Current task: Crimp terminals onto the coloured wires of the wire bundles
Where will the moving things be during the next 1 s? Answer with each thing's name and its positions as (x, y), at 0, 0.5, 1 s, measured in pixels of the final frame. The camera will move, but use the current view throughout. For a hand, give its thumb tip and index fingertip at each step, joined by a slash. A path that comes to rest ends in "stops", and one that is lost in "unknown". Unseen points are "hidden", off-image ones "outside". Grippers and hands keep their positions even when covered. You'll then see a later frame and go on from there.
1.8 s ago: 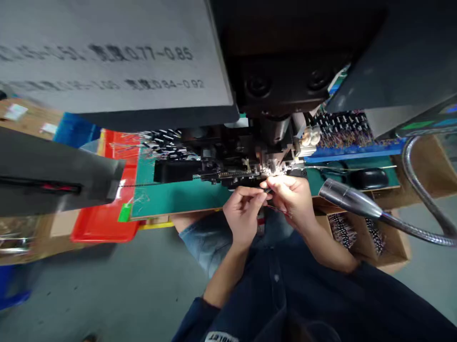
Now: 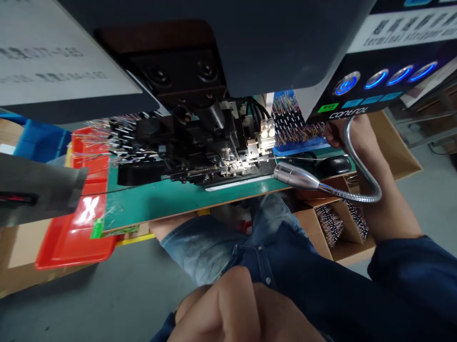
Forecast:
right hand: (332, 106)/(324, 133) (303, 115)/(309, 117) (304, 196)/(301, 198)

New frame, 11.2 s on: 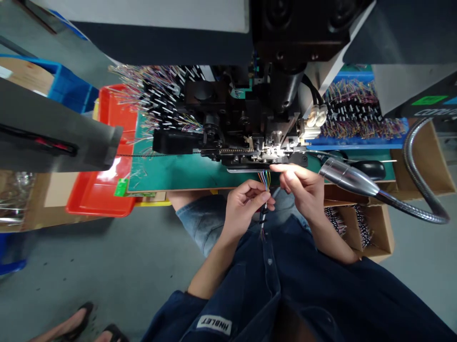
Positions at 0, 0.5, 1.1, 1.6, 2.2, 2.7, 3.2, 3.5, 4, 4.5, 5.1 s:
black-sleeved bundle of coloured wires: (265, 202) (262, 188) (260, 183) stops
left hand: (271, 191)/(265, 193) (264, 179)/(260, 184) (260, 171)/(257, 177) (263, 172)/(259, 178) (261, 171)/(259, 178) (262, 171)/(259, 177) (262, 171)/(259, 179) (261, 171)/(258, 176) (263, 172)/(259, 178) stops
right hand: (279, 173)/(268, 170) (266, 172)/(256, 176) (267, 158)/(259, 170) (265, 160)/(256, 170) (267, 158)/(258, 171) (266, 158)/(258, 170) (266, 159)/(260, 173) (265, 158)/(259, 172) (263, 160)/(256, 169) (265, 160)/(259, 174) (264, 168)/(256, 169)

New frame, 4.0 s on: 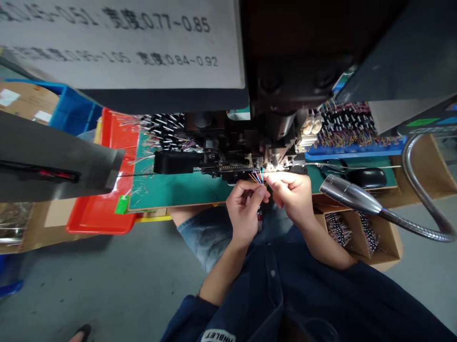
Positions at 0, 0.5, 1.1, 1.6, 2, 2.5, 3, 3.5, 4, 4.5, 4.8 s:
right hand: (263, 175)/(257, 183) (265, 174)/(260, 188) (264, 183)/(256, 184) (270, 174)/(263, 186) (269, 172)/(262, 185) (267, 175)/(263, 189) (271, 183)/(262, 189) (265, 180)/(260, 192) (268, 173)/(261, 184) (262, 176)/(259, 186) (267, 174)/(262, 187)

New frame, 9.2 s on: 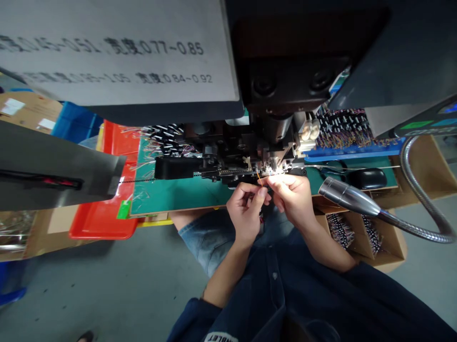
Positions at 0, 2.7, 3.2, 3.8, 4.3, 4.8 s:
black-sleeved bundle of coloured wires: hidden hidden hidden hidden (238, 217) (259, 216)
right hand: (264, 177)/(259, 188) (347, 113)/(352, 120) (374, 135)/(376, 140) (317, 220)/(313, 217) (240, 232)/(238, 229) (253, 229)/(257, 234)

